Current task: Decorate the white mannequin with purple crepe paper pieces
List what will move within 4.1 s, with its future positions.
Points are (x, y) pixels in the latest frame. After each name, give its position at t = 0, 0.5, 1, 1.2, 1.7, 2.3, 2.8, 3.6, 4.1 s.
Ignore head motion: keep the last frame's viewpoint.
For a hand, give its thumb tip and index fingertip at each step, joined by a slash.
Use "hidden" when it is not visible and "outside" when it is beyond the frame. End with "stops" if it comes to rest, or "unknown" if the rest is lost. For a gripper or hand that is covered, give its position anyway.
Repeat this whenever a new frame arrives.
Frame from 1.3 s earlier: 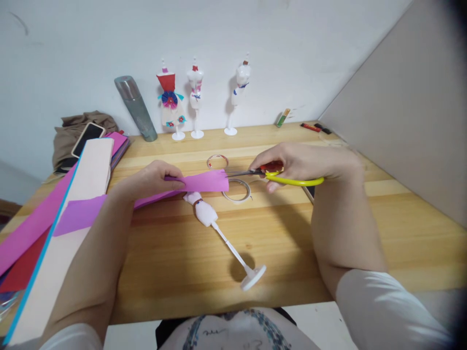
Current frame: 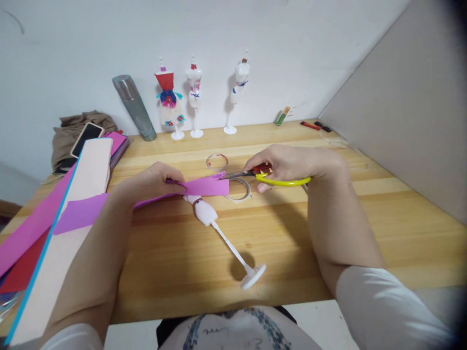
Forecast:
red and yellow handled scissors: (261, 177) (254, 179) (255, 177) (252, 177) (250, 178) stops
left hand: (186, 189)/(186, 193) (185, 188)/(184, 192) (185, 184)/(177, 191) (185, 184)/(178, 191) (186, 187)/(180, 193) (187, 187)/(181, 193) (186, 187)/(182, 193) (187, 183)/(180, 192) (187, 181)/(178, 189)
right hand: (255, 191)/(237, 180) (249, 193)/(234, 183) (248, 191)/(238, 181) (245, 194)/(235, 182) (245, 193)/(230, 184) (243, 191)/(236, 184) (243, 191)/(236, 185) (243, 194)/(231, 186) (240, 190)/(230, 179)

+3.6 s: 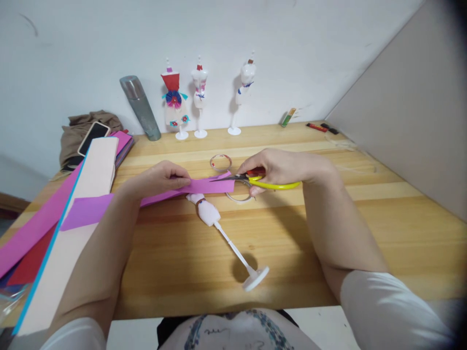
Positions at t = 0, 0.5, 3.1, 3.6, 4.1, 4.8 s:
red and yellow handled scissors: (252, 180) (252, 179) hidden (217, 175) (213, 175) (224, 198)
long purple crepe paper sheet: (150, 200) (149, 200) (153, 200) (151, 201) (149, 202) (137, 198)
left hand: (191, 183)/(184, 191) (191, 181)/(181, 189) (196, 172)/(201, 168) (194, 170)/(200, 169) (194, 169)/(195, 169) (158, 156)/(157, 156)

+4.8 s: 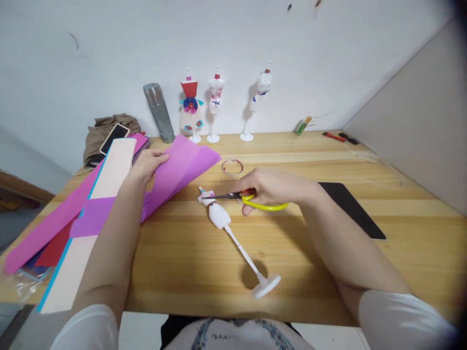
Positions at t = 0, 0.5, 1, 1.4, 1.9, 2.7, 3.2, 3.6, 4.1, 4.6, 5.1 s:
red and yellow handled scissors: (245, 198) (246, 204) (248, 205) (251, 199) (272, 215) (267, 236) (269, 232) stops
long purple crepe paper sheet: (155, 194) (139, 204) (139, 204) (139, 204) (142, 203) (100, 211) stops
white mannequin with teal neck and brown belt: (223, 221) (223, 221) (223, 221) (223, 221) (223, 221) (223, 221) (222, 221) (223, 203) (194, 203) (185, 199) (193, 185)
small purple crepe paper strip: (209, 194) (214, 204) (201, 224) (201, 224) (201, 224) (201, 224) (201, 224) (201, 224) (201, 224) (213, 206) (228, 185)
left hand: (174, 157)/(173, 157) (184, 162)/(188, 152) (217, 199)/(224, 198) (209, 194)/(214, 196) (189, 184)/(184, 183) (192, 190)/(189, 193) unknown
right hand: (238, 208)/(236, 204) (242, 212)/(242, 210) (239, 214)/(234, 210) (247, 207)/(245, 204) (270, 223)/(265, 215) (279, 235)/(258, 223) (208, 211)/(218, 210) (208, 193)/(220, 187) (210, 189)/(213, 195) (201, 221)/(199, 224) (223, 175)/(229, 175)

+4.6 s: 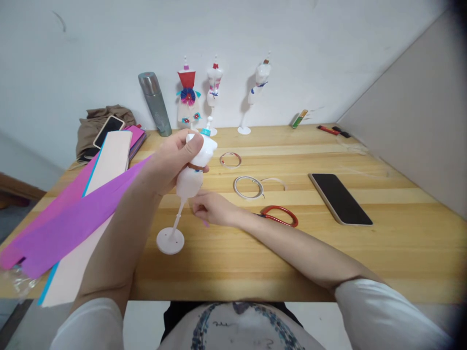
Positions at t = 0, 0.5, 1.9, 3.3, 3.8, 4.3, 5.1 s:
red and yellow handled scissors: (266, 216) (266, 216) (266, 216) (266, 216) hidden hidden (244, 194)
white mannequin with teal neck and brown belt: (188, 189) (193, 177) (197, 154) (193, 155) stops
small purple crepe paper strip: (214, 197) (229, 175) (239, 170) (231, 170) (233, 170) (233, 174) (233, 179)
left hand: (212, 133)/(204, 144) (198, 129)/(197, 137) (202, 141)/(174, 99) (239, 163)/(227, 172) (240, 162)/(230, 174) (236, 165)/(229, 174) (236, 169)/(231, 178)
right hand: (200, 213)/(198, 216) (223, 166)/(229, 166) (235, 156)/(240, 158) (246, 163)/(244, 163) unknown

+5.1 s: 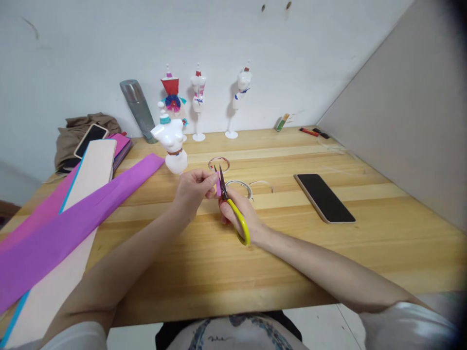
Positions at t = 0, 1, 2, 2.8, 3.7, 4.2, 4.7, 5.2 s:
red and yellow handled scissors: (229, 201) (224, 197) (227, 234) stops
white mannequin with teal neck and brown belt: (177, 165) (177, 165) (177, 165) (177, 165) (177, 165) (177, 165) (177, 165) (186, 184)
small purple crepe paper strip: (218, 187) (215, 184) (217, 180) (214, 172) (216, 169) (215, 171) (218, 165) (230, 144)
left hand: (221, 175)/(217, 185) (219, 173)/(215, 184) (221, 165)/(215, 180) (217, 165)/(212, 172) (212, 160)/(208, 169) (217, 164)/(215, 172) (149, 135)/(111, 110) (203, 155)/(184, 130)
right hand: (215, 204)/(211, 198) (210, 200)/(214, 199) (223, 221)/(217, 214) (204, 174)/(215, 178) (221, 170)/(227, 175) (214, 176)/(225, 177) (221, 167)/(229, 175) (229, 149)/(241, 158)

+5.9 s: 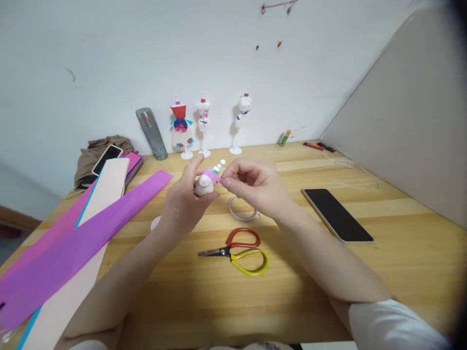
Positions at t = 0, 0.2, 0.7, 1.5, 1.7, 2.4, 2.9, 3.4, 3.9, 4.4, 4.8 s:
white mannequin with teal neck and brown belt: (200, 190) (200, 189) (198, 189) (202, 186) (201, 187) (203, 186) (203, 186) (200, 188) (197, 209) (198, 223) (198, 224)
left hand: (218, 192)/(205, 159) (213, 190)/(206, 160) (214, 189)/(198, 169) (215, 187)/(209, 164) (214, 188)/(204, 161) (217, 189)/(208, 166) (217, 188)/(211, 167) (216, 187)/(210, 167) (222, 189)/(211, 169) (217, 198)/(216, 174) (210, 195)/(213, 174)

